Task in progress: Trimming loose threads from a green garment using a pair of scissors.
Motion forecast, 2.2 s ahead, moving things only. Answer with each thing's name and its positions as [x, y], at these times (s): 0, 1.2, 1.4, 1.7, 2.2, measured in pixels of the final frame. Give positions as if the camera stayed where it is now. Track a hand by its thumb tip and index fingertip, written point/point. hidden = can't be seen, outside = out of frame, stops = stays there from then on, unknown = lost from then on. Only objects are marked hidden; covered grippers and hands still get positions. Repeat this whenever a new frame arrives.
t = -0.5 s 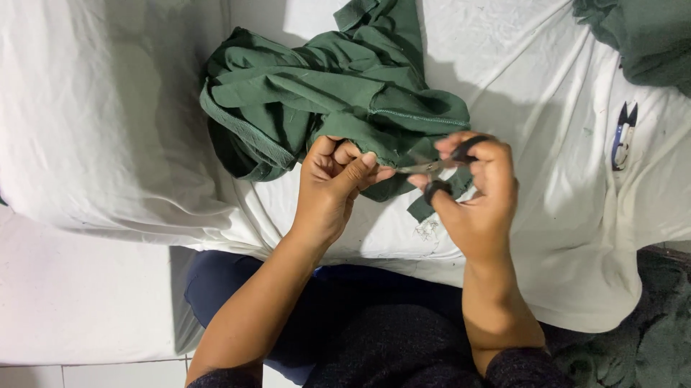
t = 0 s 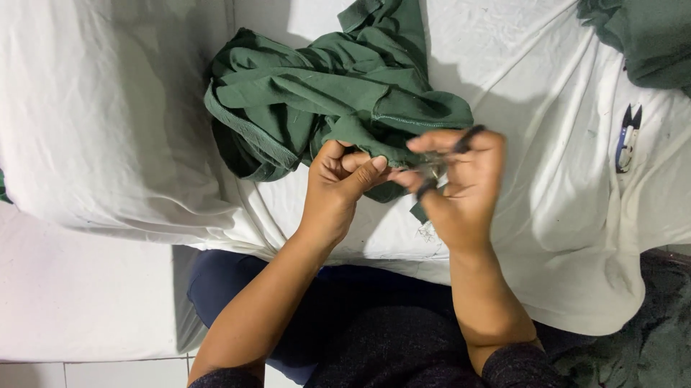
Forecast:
black-handled scissors: [441, 165] [451, 145] [442, 147] [437, 144] [426, 146]
left hand: [381, 161]/[367, 150] [303, 132]/[291, 126] [315, 125]/[300, 106] [323, 143]/[319, 90] [354, 144]/[330, 100]
right hand: [391, 172]/[452, 139] [417, 153]/[444, 139] [401, 160]/[433, 145] [401, 160]/[434, 142] [392, 162]/[432, 142]

